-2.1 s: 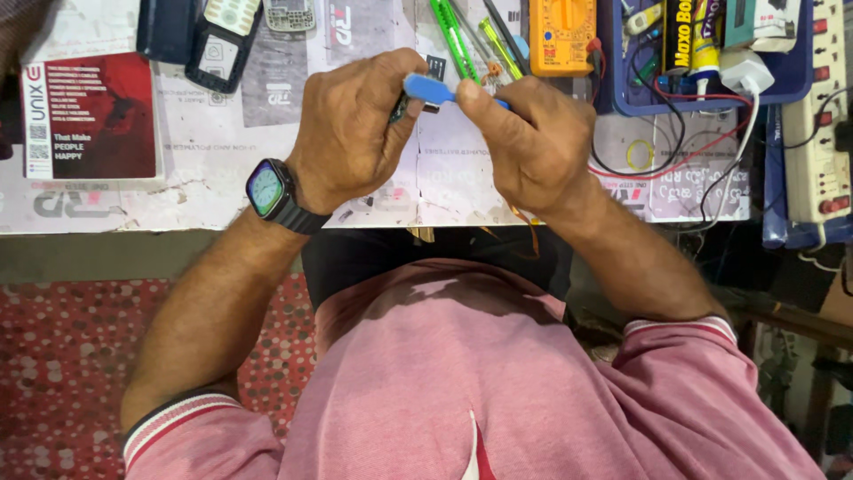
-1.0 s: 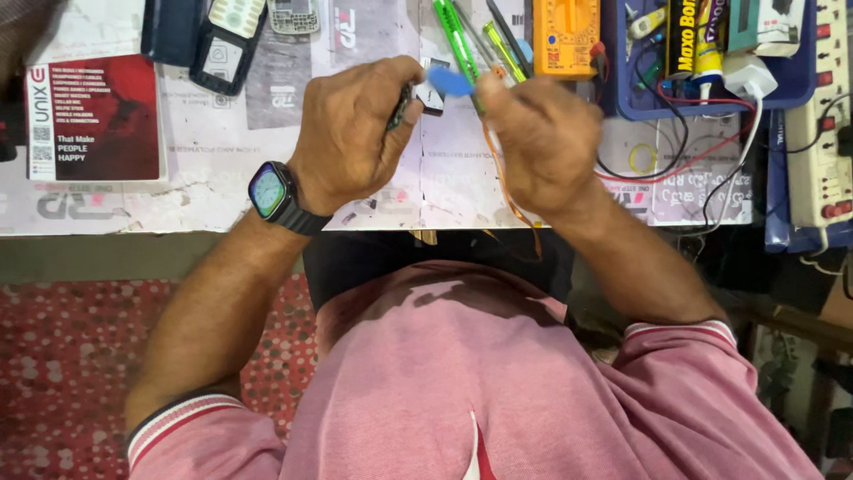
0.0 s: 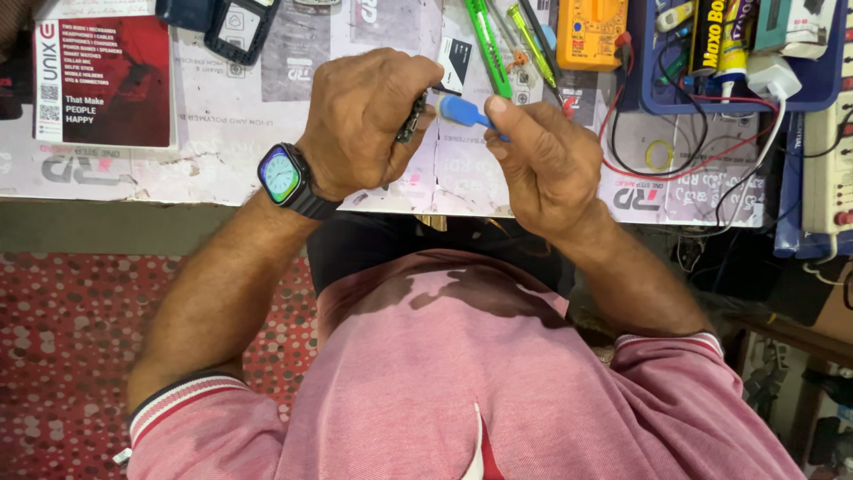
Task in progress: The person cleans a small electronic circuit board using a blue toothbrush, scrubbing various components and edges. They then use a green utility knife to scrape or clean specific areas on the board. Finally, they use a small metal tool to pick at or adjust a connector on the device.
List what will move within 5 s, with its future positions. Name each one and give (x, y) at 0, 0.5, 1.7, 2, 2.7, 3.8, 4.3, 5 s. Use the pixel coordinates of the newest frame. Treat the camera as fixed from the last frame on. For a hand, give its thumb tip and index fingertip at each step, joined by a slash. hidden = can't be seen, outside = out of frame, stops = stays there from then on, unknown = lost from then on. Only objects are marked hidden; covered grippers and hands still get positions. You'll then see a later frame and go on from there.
small phone circuit board: (412, 117) (413, 114) (320, 41) (345, 74) (402, 134) (392, 155) (387, 153) (384, 155)
blue toothbrush: (507, 133) (504, 134) (465, 146) (456, 154) stops
green utility knife: (488, 43) (488, 43) (488, 43) (488, 43) (570, 40) (497, 144) (462, 166) (430, 225)
left hand: (435, 102)/(434, 67) (426, 109)/(431, 66) (335, 21)/(347, 32) (320, 28)/(360, 27) (444, 157)/(408, 99) (425, 168)/(394, 120) (421, 165)/(387, 116) (419, 165)/(383, 118)
right hand: (490, 137)/(494, 101) (492, 133)/(470, 114) (446, 153)/(445, 133) (474, 114)/(484, 91) (504, 78)/(518, 65) (459, 180)/(466, 156) (444, 189)/(454, 164) (450, 201)/(455, 183)

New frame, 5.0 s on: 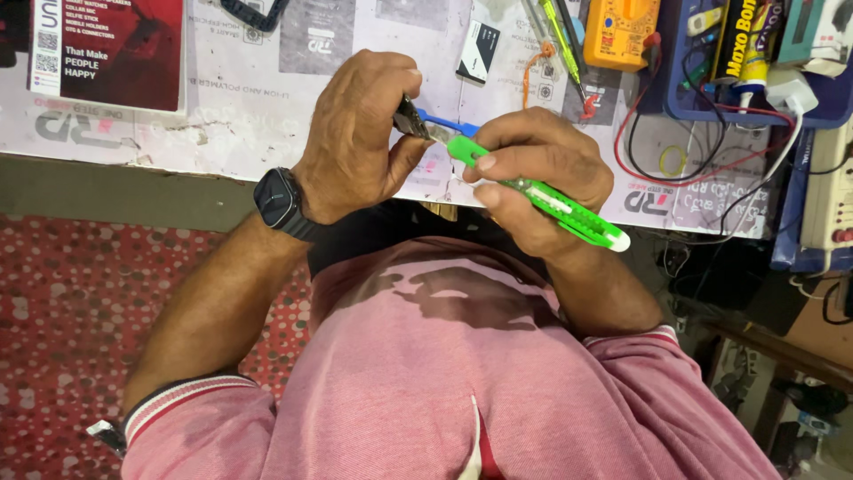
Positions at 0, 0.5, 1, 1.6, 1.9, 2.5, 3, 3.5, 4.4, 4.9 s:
small phone circuit board: (409, 120) (412, 121) (404, 127) (405, 144) (410, 142) (416, 156) (417, 156) (419, 156) (429, 145) (422, 147)
green utility knife: (536, 192) (521, 200) (527, 198) (614, 189) hidden hidden hidden hidden (543, 220) (535, 216)
left hand: (442, 135)/(415, 77) (444, 137)/(420, 78) (442, 143)/(418, 87) (438, 161)/(413, 104) (441, 156)/(413, 109) (448, 165)/(429, 118) (451, 170)/(429, 121) (451, 177)/(435, 119) (457, 165)/(441, 106) (450, 162)/(438, 110)
right hand: (477, 175)/(489, 156) (472, 171)/(486, 155) (478, 173)/(494, 147) (565, 170)/(578, 123) (674, 208)/(693, 166) unknown

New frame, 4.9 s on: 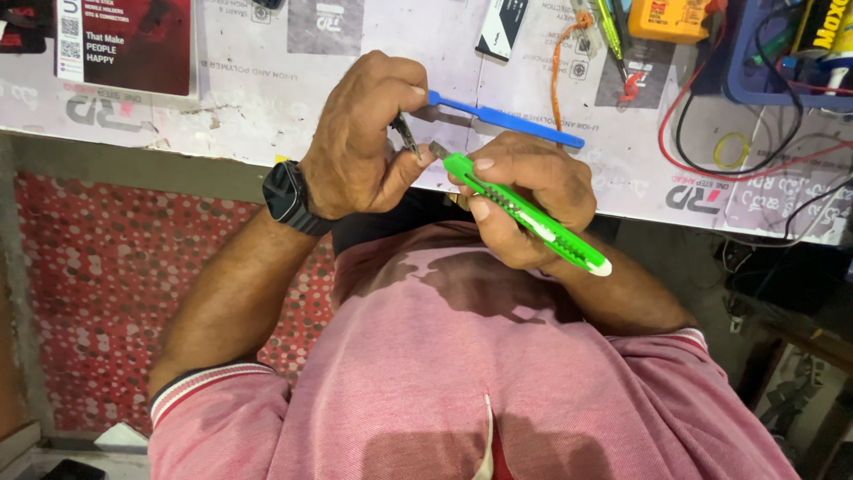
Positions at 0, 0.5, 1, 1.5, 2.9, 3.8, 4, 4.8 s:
green utility knife: (525, 213) (516, 215) (511, 214) (502, 221) (508, 218) (542, 154) (537, 156) (520, 201)
left hand: (438, 149)/(418, 92) (434, 150)/(414, 89) (436, 146)/(413, 90) (438, 142)/(410, 91) (439, 150)/(415, 88) (433, 145)/(405, 87) stops
right hand: (474, 185)/(486, 162) (470, 190)/(478, 167) (463, 184)/(470, 165) (459, 190)/(461, 176) (460, 180)/(464, 161) (504, 161)/(488, 134) (498, 166)/(482, 137) (464, 187)/(464, 166)

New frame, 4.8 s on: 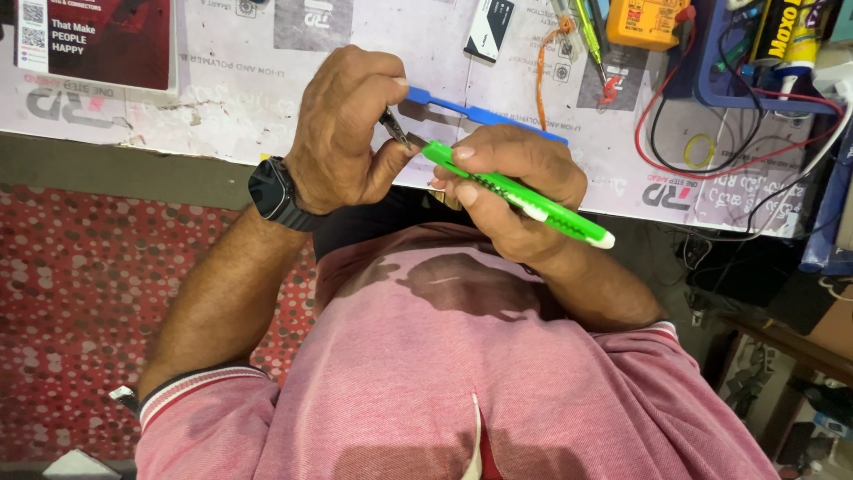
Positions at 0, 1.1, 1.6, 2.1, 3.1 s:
green utility knife: (516, 193) (489, 215) (494, 216) (504, 213) (572, 175)
left hand: (426, 148)/(398, 84) (428, 138)/(395, 86) (429, 130)/(400, 85) (429, 138)/(399, 86) (425, 142)/(396, 84)
right hand: (460, 180)/(462, 159) (444, 181)/(444, 167) (446, 182)/(443, 164) (449, 176)/(450, 161) (519, 139)/(538, 123)

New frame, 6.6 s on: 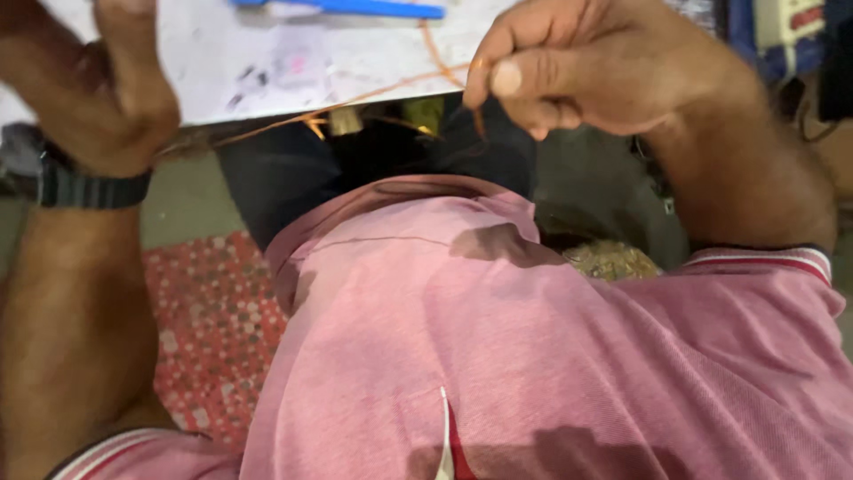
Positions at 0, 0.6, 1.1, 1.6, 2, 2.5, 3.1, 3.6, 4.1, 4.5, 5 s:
small phone circuit board: hidden (121, 37) (136, 14) (153, 39) (197, 63) (218, 81) (227, 86) (228, 87) (237, 85) (244, 86) (235, 89)
metal pin with orange string: (480, 73) (470, 30) (351, 1) outside (292, 11) (278, 56) (268, 68) (263, 67) (269, 63) (274, 65) (276, 50)
left hand: (123, 15)/outside (182, 37)/outside (207, 20)/outside (222, 42)/outside (256, 73)/(183, 12) (265, 104)/(206, 19) (274, 114)/(199, 11) (276, 118)/(199, 12) (280, 111)/(213, 14) (283, 112)/(216, 18) (275, 108)/(208, 17)
right hand: (496, 77)/(475, 100) outside/(465, 11) (381, 10)/outside outside (299, 30)/(293, 3) (272, 71)/(275, 52) (260, 73)/(266, 64) (254, 71)/(259, 59) (258, 69)/(262, 54) (263, 69)/(270, 57) (285, 52)/(278, 27)

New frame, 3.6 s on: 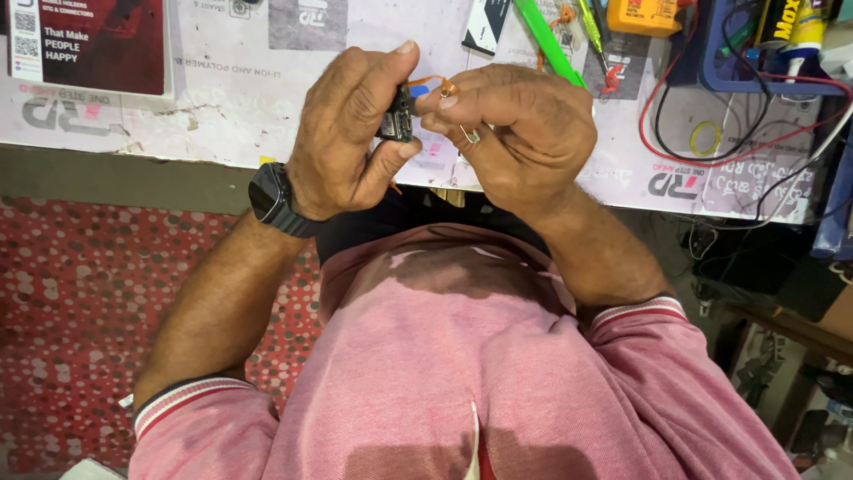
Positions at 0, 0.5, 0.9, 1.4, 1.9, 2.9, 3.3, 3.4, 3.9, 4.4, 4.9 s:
small phone circuit board: (399, 115) (405, 113) (409, 114) (398, 113) (397, 119) (379, 120) (380, 122) (381, 122) (382, 123) (388, 121) (392, 122)
metal pin with orange string: (446, 113) (448, 107) (447, 107) (455, 94) (446, 106) (439, 101) (438, 105) (437, 105) (431, 110) stops
left hand: (425, 150)/(407, 46) (429, 143)/(415, 49) (429, 142)/(415, 52) (422, 136)/(407, 48) (423, 145)/(408, 55) (413, 146)/(377, 74) (412, 150)/(370, 111) (413, 151)/(371, 111) (413, 152)/(371, 110) (417, 151)/(379, 112) (420, 150)/(383, 117)
right hand: (434, 113)/(448, 108) (434, 109)/(446, 99) (435, 107)/(448, 100) (461, 98)/(466, 75) (440, 114)/(449, 100) (440, 104)/(452, 90) (436, 108)/(450, 99) (435, 108)/(448, 100) (436, 104)/(441, 103) stops

